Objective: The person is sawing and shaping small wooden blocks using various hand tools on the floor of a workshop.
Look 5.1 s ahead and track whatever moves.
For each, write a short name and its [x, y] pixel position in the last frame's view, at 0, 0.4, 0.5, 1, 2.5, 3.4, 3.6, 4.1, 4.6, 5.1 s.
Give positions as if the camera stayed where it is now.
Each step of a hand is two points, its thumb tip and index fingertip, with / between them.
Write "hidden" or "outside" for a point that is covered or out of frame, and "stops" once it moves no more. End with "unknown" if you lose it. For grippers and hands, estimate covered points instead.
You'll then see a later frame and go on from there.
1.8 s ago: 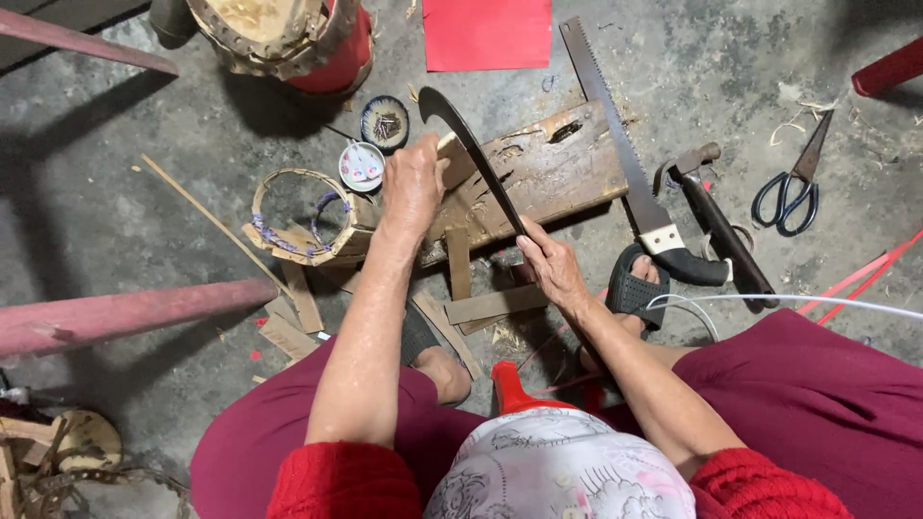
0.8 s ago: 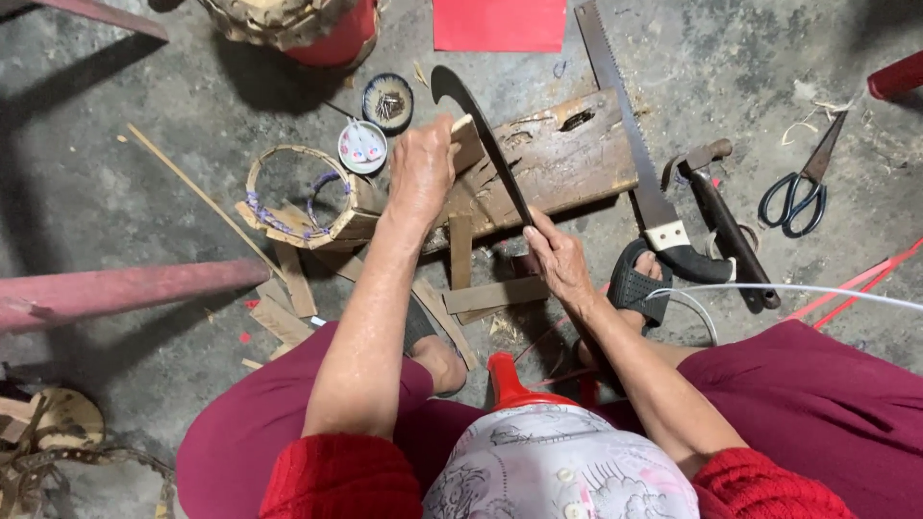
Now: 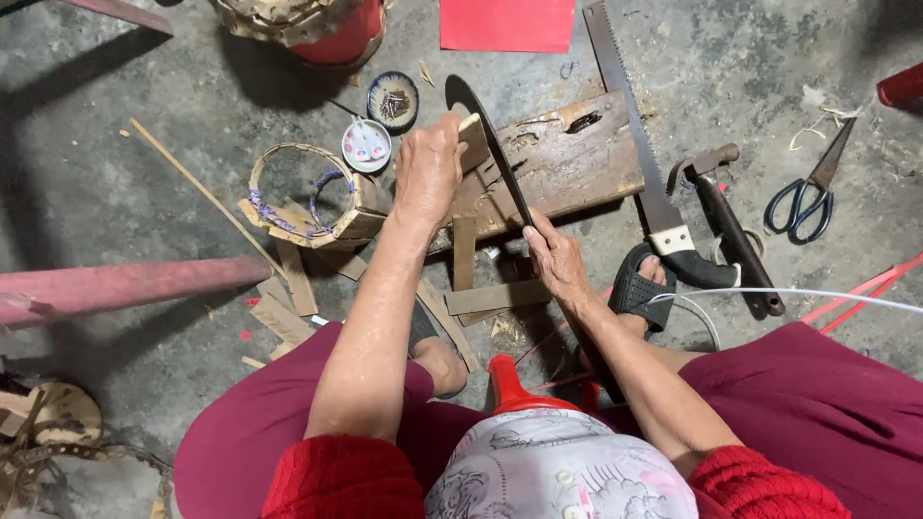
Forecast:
pale flat wooden slat: [472, 140] [473, 140] [475, 141] [480, 122] [480, 124] [482, 121] [481, 122] [481, 119] [482, 123] [466, 142]
left hand: [465, 149]/[457, 154] [470, 152]/[461, 156] [470, 146]/[464, 154] [476, 126]/[473, 144] [469, 98]/[470, 142] [478, 101]/[479, 115] [470, 110]/[465, 125] [472, 118]/[468, 115] [478, 107]/[473, 122] [466, 144]/[454, 140]

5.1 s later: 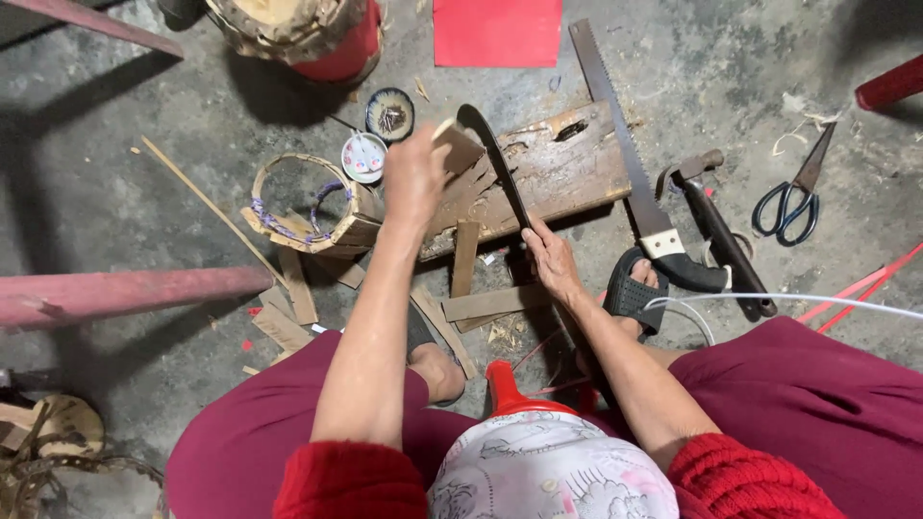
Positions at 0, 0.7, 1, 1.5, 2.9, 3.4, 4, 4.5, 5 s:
long-handled hooked machete: [524, 219] [619, 152] [699, 183] [765, 248] [510, 228] [522, 223] [520, 220] [549, 207] [600, 180]
pale flat wooden slat: [457, 148] [510, 278] [579, 301] [629, 351] [436, 185] [466, 160] [468, 157] [459, 158] [484, 197]
left hand: [457, 150]/[446, 147] [468, 360]/[479, 325] [546, 405]/[572, 387] [569, 490]/[600, 425] [422, 184]/[420, 173] [458, 165]/[464, 160] [462, 154]/[465, 159] [437, 154]/[425, 147] [443, 179]/[420, 159]
right hand: [527, 230]/[522, 213] [593, 195]/[612, 136] [630, 220]/[678, 156] [694, 261]/[748, 202] [519, 255]/[508, 224] [528, 239]/[521, 216] [529, 237]/[521, 217] [538, 222]/[542, 197] [563, 204]/[589, 159]

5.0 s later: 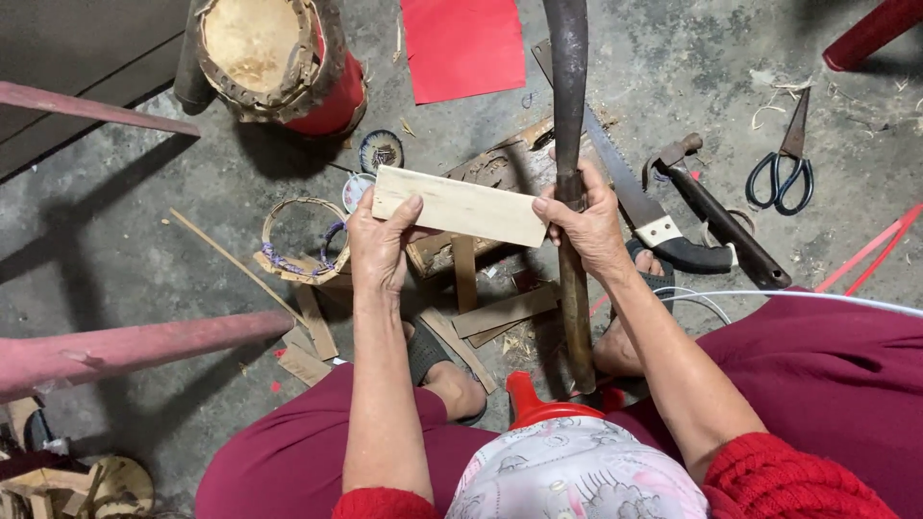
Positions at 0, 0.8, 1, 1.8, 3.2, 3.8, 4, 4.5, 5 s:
long-handled hooked machete: [567, 173] [571, 175] [550, 175] [509, 220] [512, 231] stops
pale flat wooden slat: [461, 206] [485, 173] [448, 186] [443, 168] stops
left hand: [420, 195]/[399, 181] [483, 209]/[510, 198] [435, 186]/[436, 178] [437, 172]/[431, 166] stops
right hand: [536, 201]/[553, 157] [539, 193]/[554, 161] [556, 191]/[542, 170] [517, 230]/[505, 210] [520, 238]/[511, 224] stops

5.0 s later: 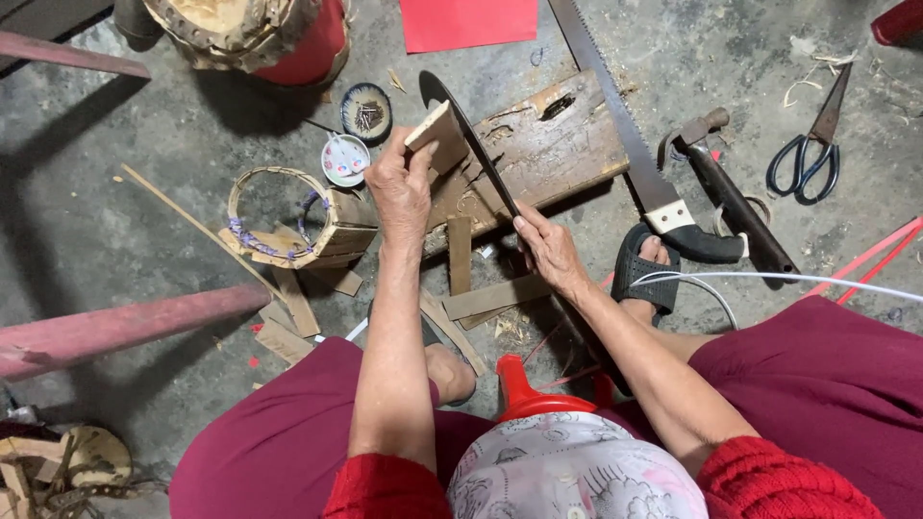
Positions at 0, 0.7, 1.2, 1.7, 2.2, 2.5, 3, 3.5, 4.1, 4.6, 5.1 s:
pale flat wooden slat: [440, 140] [440, 141] [441, 143] [438, 136] [436, 129] [436, 128] [435, 133] [435, 133] [412, 140] [424, 212] [456, 301]
left hand: [435, 144]/[430, 136] [436, 144]/[430, 140] [436, 147]/[431, 140] [425, 136]/[427, 130] [431, 132]/[429, 130] [428, 133]/[427, 129] [429, 134]/[427, 126] [428, 136]/[423, 126] [404, 144]/[394, 136] [379, 184]/[359, 172] [383, 262]/[368, 221]

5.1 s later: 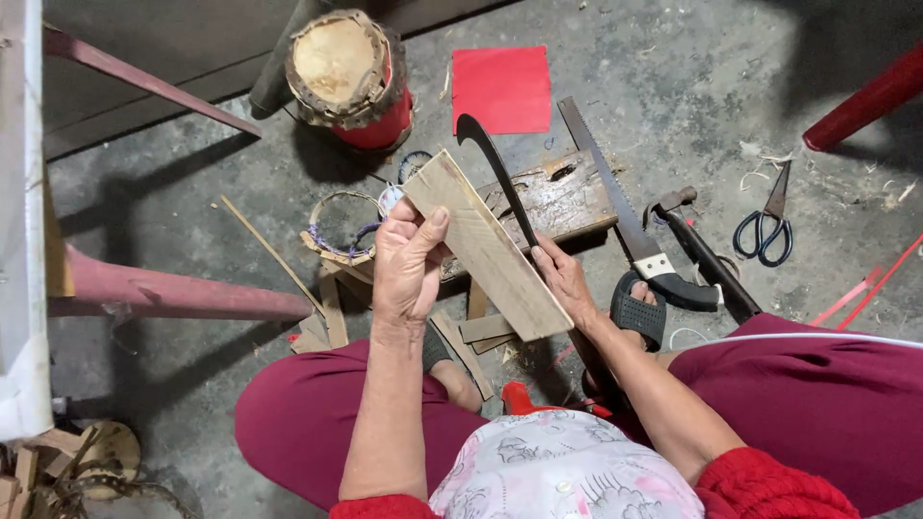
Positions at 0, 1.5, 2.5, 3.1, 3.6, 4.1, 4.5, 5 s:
long-handled hooked machete: [531, 239] [463, 301] [532, 219] [574, 220] [590, 215] [590, 225] [582, 225] [593, 216]
pale flat wooden slat: [487, 247] [405, 278] [444, 306] [502, 264] [509, 265] [508, 272] [503, 271] [505, 286]
left hand: [445, 209]/[437, 188] [410, 227]/[407, 204] [455, 234]/[455, 208] [486, 220]/[461, 179] [500, 228]/[481, 187] [490, 226]/[473, 192] [487, 223]/[469, 192] [499, 231]/[487, 199]
right hand: [539, 248]/[530, 233] [506, 312]/[488, 292] [545, 248]/[534, 222] [533, 253]/[541, 224] [543, 258]/[557, 235] [544, 267]/[559, 245] [531, 263]/[549, 241] [555, 246]/[569, 233]

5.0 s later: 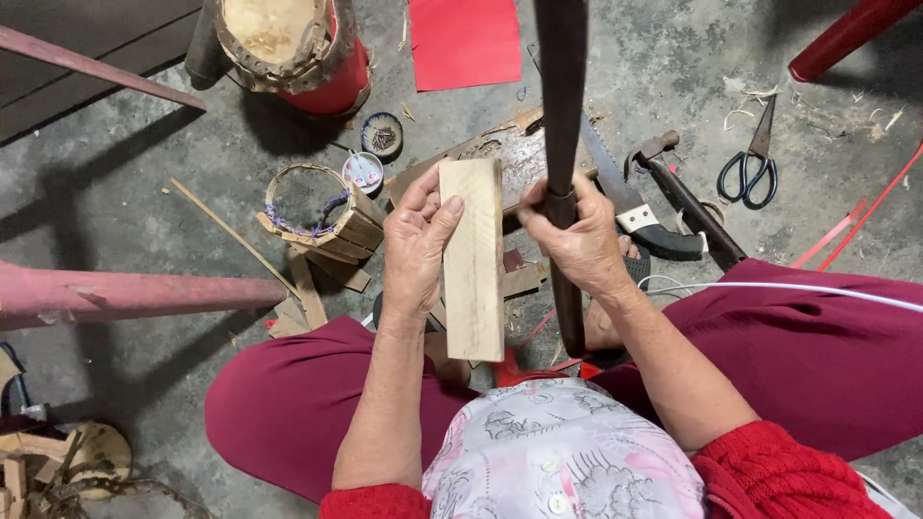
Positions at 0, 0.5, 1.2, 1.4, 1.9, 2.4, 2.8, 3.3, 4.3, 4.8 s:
long-handled hooked machete: [560, 176] [599, 160] [575, 157] [589, 154] [569, 157] [519, 184] [502, 195] [502, 203] stops
pale flat wooden slat: [472, 259] [480, 290] [455, 257] [449, 191] [450, 167] [421, 126] [428, 129] [430, 147] stops
left hand: [459, 200]/[444, 164] [494, 219]/[494, 187] [477, 214]/[512, 205] [423, 202]/[476, 207] [437, 158]/[422, 155] [431, 122]/[420, 118] [437, 130]/[428, 121] [440, 164]/[428, 153] [446, 158]/[437, 146] [449, 155]/[442, 142]
right hand: [521, 211]/[535, 197] [543, 185]/[564, 170] [525, 195]/[546, 173] [537, 181]/[560, 163] [528, 179]/[544, 168] [521, 188]/[519, 168] [507, 205]/[499, 187] [507, 211]/[500, 197] stops

